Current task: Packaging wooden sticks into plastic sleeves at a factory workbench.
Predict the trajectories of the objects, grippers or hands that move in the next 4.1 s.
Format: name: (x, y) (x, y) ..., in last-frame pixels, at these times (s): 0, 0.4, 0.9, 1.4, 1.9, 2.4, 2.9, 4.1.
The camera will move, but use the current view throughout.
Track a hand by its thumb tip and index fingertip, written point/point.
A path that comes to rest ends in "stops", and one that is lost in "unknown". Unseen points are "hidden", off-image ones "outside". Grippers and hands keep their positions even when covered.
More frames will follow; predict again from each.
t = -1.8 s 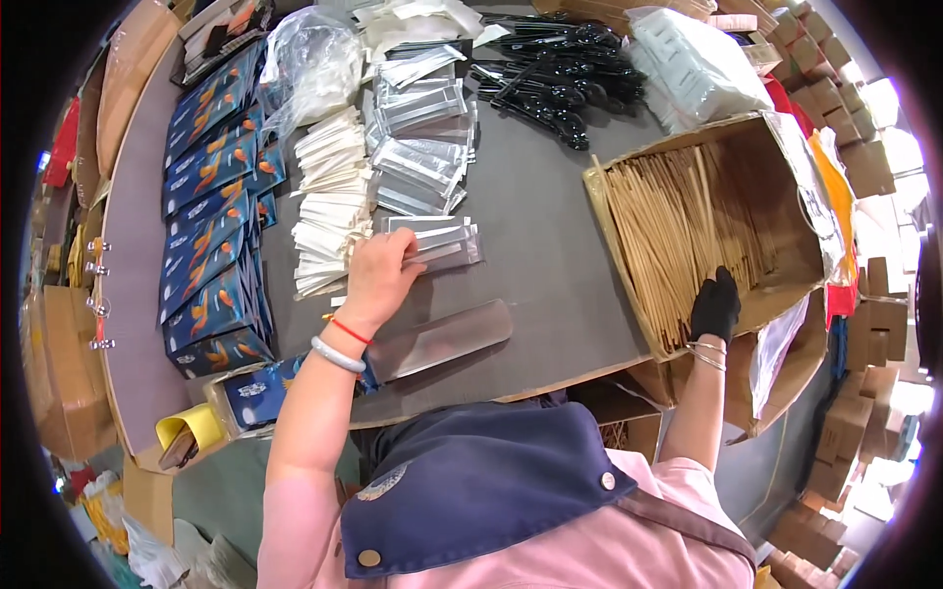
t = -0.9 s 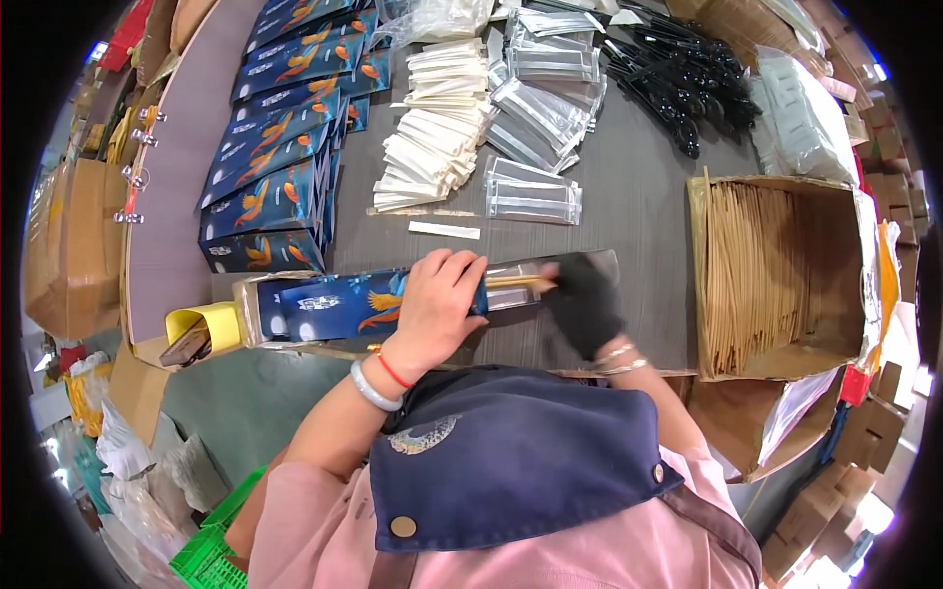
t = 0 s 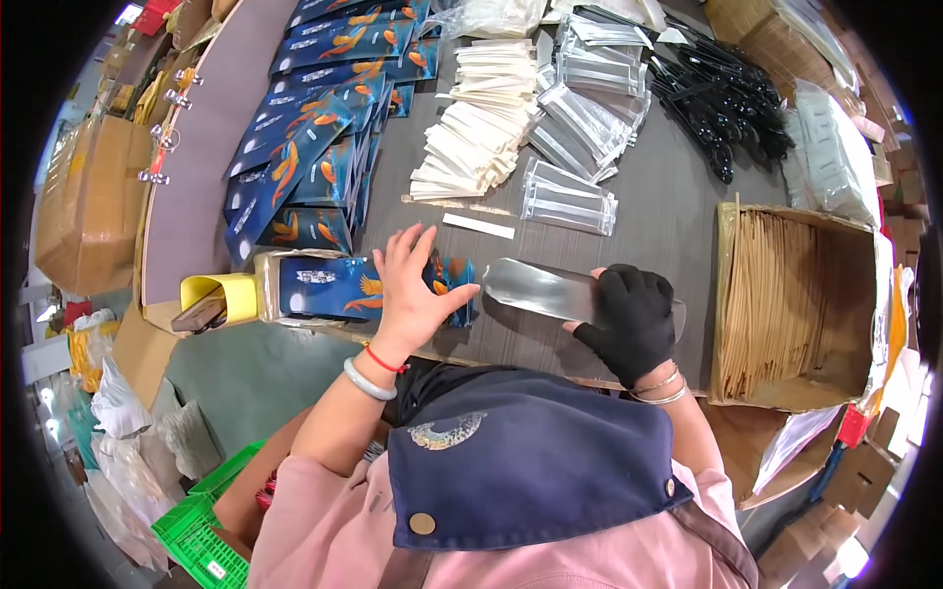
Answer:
metal scoop guide: (578, 297) (576, 307) (523, 302) (573, 314) (558, 305) stops
blue printed pouch: (376, 289) (375, 289) (375, 289) (374, 291) (366, 293) (366, 293) (383, 289) (406, 292)
wooden chopsticks: hidden hidden hidden hidden hidden hidden (600, 273) (552, 290)
clear plastic sleeve: hidden hidden hidden hidden hidden (569, 210) (539, 301) hidden
right hand: (577, 328)/(598, 278) (572, 337)/(591, 288) (509, 330)/(525, 281) (561, 337)/(581, 286) (707, 299)/(723, 284) (761, 337)/(769, 335) (665, 305)/(660, 290) (593, 292)/(602, 287)

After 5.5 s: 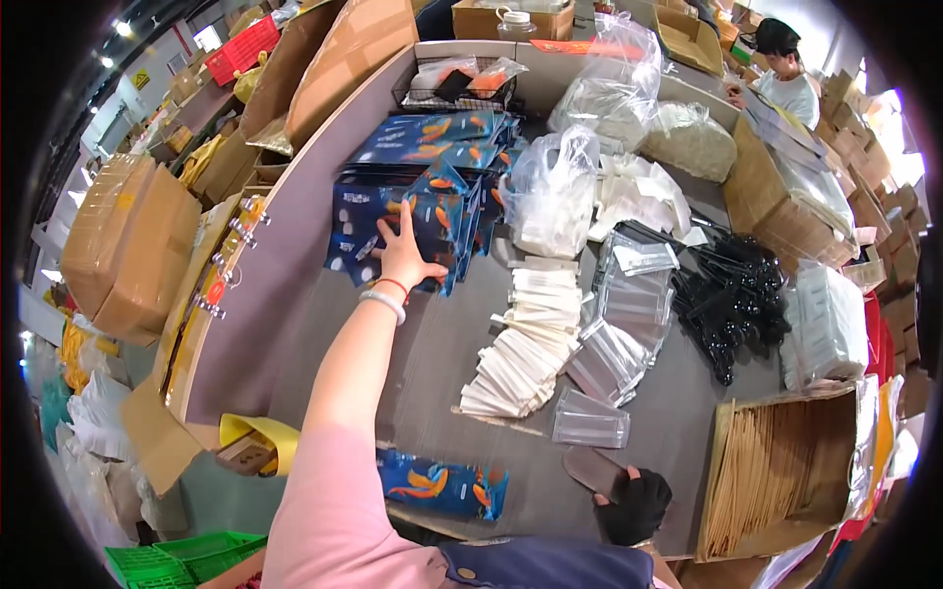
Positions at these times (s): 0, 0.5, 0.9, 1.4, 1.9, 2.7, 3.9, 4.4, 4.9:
metal scoop guide: (607, 476) (608, 478) (603, 486) (595, 518) (549, 510) (576, 508) (576, 508) (585, 491) (592, 490)
blue printed pouch: (395, 228) (384, 249) hidden hidden hidden hidden hidden hidden hidden
stack of blue printed pouches: (415, 191) (415, 195) (399, 259) stops
blue printed pouch: (424, 482) (424, 482) (410, 476) (416, 476) (414, 473) (423, 475) (431, 477) (447, 476) (452, 472)
clear plastic sleeve: hidden hidden hidden hidden hidden (590, 423) (543, 492) hidden hidden
left hand: (442, 277)/(397, 202) (442, 311)/(431, 259) (471, 507)/(507, 485) (497, 482)/(467, 435) (491, 447)/(481, 412) (491, 413)/(489, 409) (513, 514)/(529, 474) (516, 503)/(554, 465) (519, 498)/(555, 481)
right hand: (598, 502)/(628, 471) (600, 498)/(630, 467) (600, 495)/(621, 475) (583, 519)/(601, 483) (522, 510)/(531, 468) (752, 490)/(759, 487) (579, 496)/(576, 479) (574, 496)/(592, 468) (558, 503)/(579, 467)

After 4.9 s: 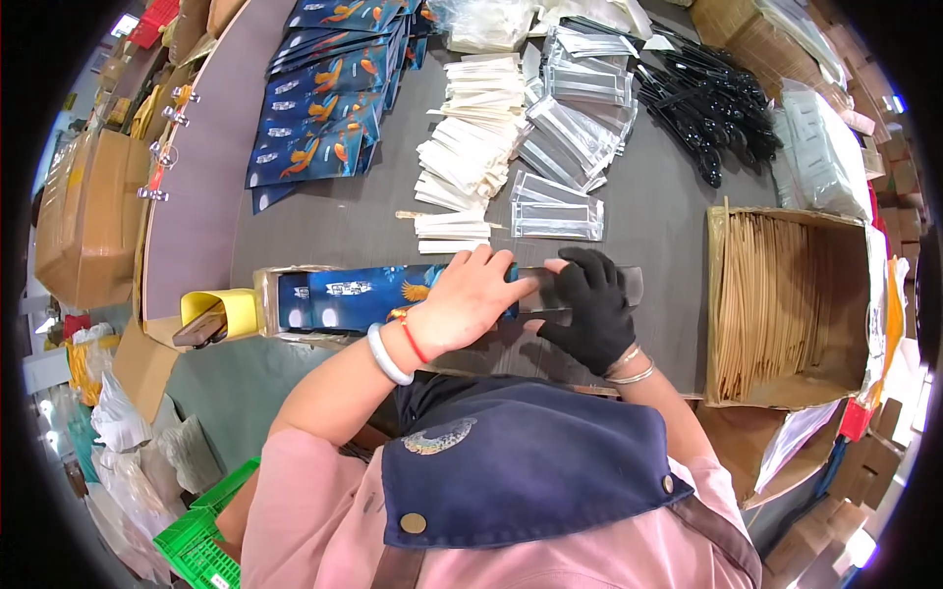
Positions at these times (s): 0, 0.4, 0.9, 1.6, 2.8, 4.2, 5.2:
metal scoop guide: (567, 289) (588, 289) (557, 310) (533, 302) (533, 302) (571, 298) (540, 300)
blue printed pouch: (410, 294) (301, 201) (301, 201) (301, 201) (301, 201) hidden hidden
blue printed pouch: hidden (379, 304) (370, 302) (377, 301) (368, 302) (301, 200) (301, 200)
left hand: (489, 317)/(526, 289) (392, 230)/(391, 202) (463, 301)/(419, 244) (459, 239)/(455, 234) (462, 326)/(464, 274) (466, 303)/(425, 243) (455, 231)/(452, 230)
right hand: (536, 319)/(551, 269) (587, 317)/(609, 271) (538, 334)/(550, 283) (759, 332)/(771, 328) (623, 322)/(618, 302) (568, 326)/(582, 275) (761, 331)/(773, 327)

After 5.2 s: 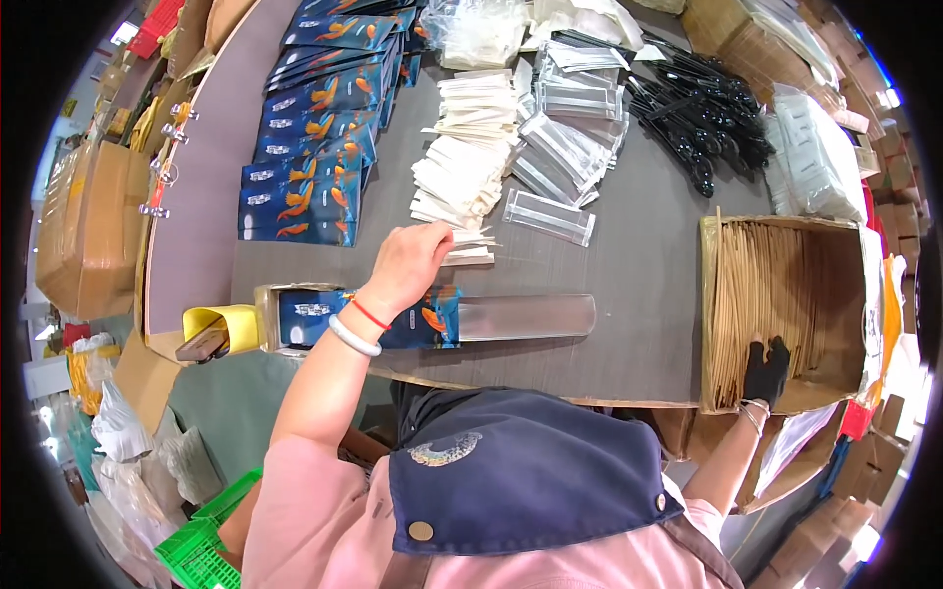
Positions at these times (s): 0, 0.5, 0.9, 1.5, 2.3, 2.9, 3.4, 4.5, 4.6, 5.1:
metal scoop guide: (526, 317) (526, 317) (526, 317) (526, 317) (580, 297) (522, 318) stops
blue printed pouch: (371, 318) (371, 318) (371, 318) (387, 319) (299, 197) stops
wooden chopsticks: hidden hidden (761, 299) (530, 309) hidden hidden hidden hidden hidden hidden
clear plastic sleeve: (550, 216) (549, 220) (555, 235) (519, 319) hidden hidden hidden hidden hidden hidden
bunch of clear plastic sleeves: hidden hidden hidden (560, 165) (560, 165) (560, 165) (552, 168) (558, 244) stops
left hand: (449, 249)/(447, 248) (516, 230)/(514, 222) (537, 248)/(531, 233) (481, 352)/(489, 293) (388, 255)/(381, 217) (462, 316)/(429, 260) (465, 255)/(464, 254) (532, 262)/(538, 227) (530, 260)/(534, 223) (531, 260)/(526, 236)
right hand: (756, 337)/(768, 332) (749, 349)/(760, 341) (761, 338)/(763, 331) (583, 315)/(576, 299) (581, 329)/(603, 281) (500, 347)/(507, 294) (546, 186)/(564, 139) (745, 345)/(755, 344) (745, 344)/(751, 341) (733, 352)/(739, 350)

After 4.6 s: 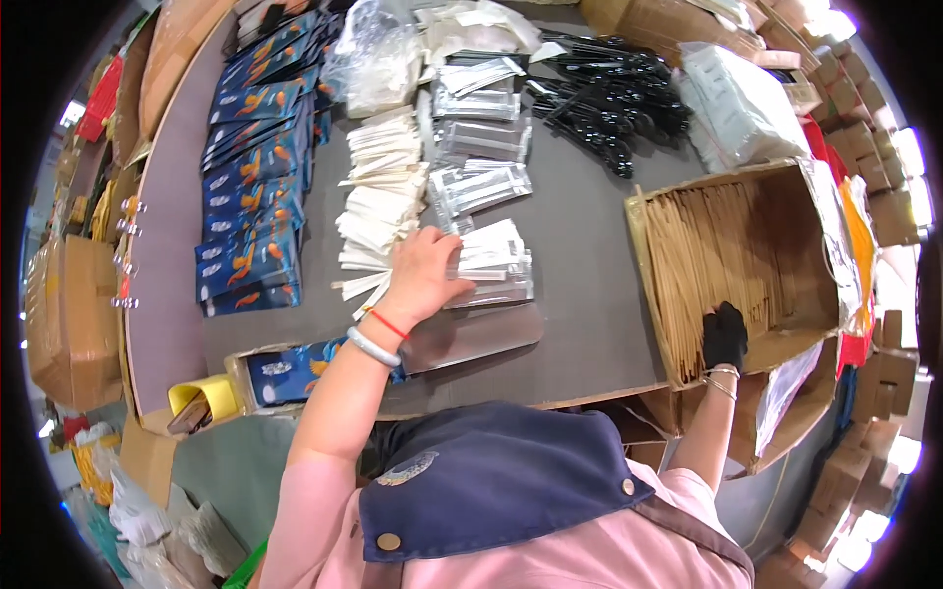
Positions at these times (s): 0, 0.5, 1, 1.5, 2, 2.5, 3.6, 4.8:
metal scoop guide: (474, 337) (474, 337) (474, 337) (474, 337) (487, 323) (510, 316) (473, 338) (473, 338)
blue printed pouch: (317, 371) (317, 371) (322, 376) (324, 373) (338, 367) (245, 308) stops
wooden chopsticks: hidden hidden (703, 232) (467, 339) hidden hidden hidden hidden
clear plastic sleeve: (486, 271) (479, 266) (457, 341) (451, 343) hidden hidden hidden hidden
left hand: (462, 283)/(457, 248) (461, 284)/(451, 262) (434, 358)/(431, 340) (417, 380)/(406, 331) (431, 369)/(443, 319) (374, 330)/(337, 289) (378, 297)/(375, 294) (437, 361)/(434, 328)
right hand: (707, 311)/(714, 306) (694, 322)/(700, 318) (708, 307)/(712, 299) (517, 335)/(510, 322) (452, 358)/(453, 321) (505, 343)/(512, 295) (636, 284)/(650, 262) (566, 316)/(558, 300)

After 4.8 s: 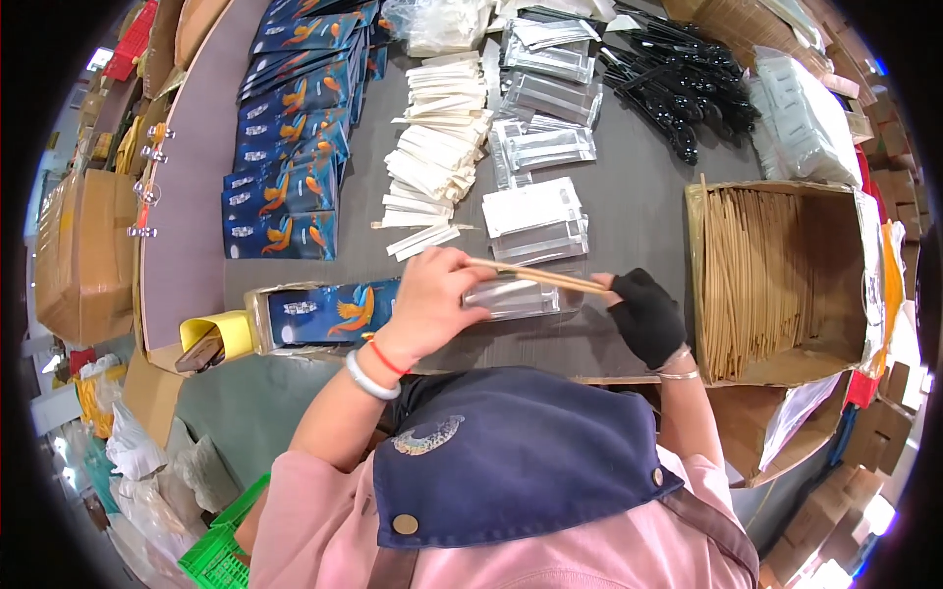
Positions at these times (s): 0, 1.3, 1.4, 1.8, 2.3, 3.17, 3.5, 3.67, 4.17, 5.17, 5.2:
metal scoop guide: (516, 300) (534, 298) (536, 280) (554, 297) (493, 302) (519, 302) (519, 302) (519, 302) (519, 302) (557, 270) (559, 268)
blue printed pouch: (354, 312) (369, 311) (336, 272) (275, 234) stops
blue printed pouch: hidden hidden hidden (348, 315) (343, 315) (343, 315) (343, 315) (361, 310) (348, 314) (319, 232) (304, 214)
clear plastic sleeve: hidden hidden hidden hidden hidden (526, 206) (533, 255) (528, 298) (519, 303) hidden hidden
white wrapped toothpick: hidden hidden hidden (430, 244) (435, 241) (499, 252) (526, 258) (510, 293) (507, 306) hidden hidden
white wrapped toothpick: hidden hidden hidden hidden hidden hidden hidden hidden (469, 250) (438, 226) (438, 226)
left hand: (476, 317)/(479, 282) (454, 316)/(477, 299) (418, 292)/(431, 277) (447, 304)/(399, 250) (432, 269)/(416, 242) (505, 226)/(494, 206) (513, 271)/(505, 253) (502, 302)/(497, 284) (448, 273)/(440, 255) (384, 255)/(391, 244) (373, 250)/(377, 233)
right hand: (615, 293)/(608, 275) (531, 321)/(543, 271) (551, 314)/(565, 263) (555, 323)/(569, 273) (498, 315)/(506, 263) (734, 312)/(742, 307) (743, 314)/(750, 307) (765, 309)/(773, 307) (616, 304)/(608, 288) (564, 306)/(585, 254) (565, 307)/(585, 256)

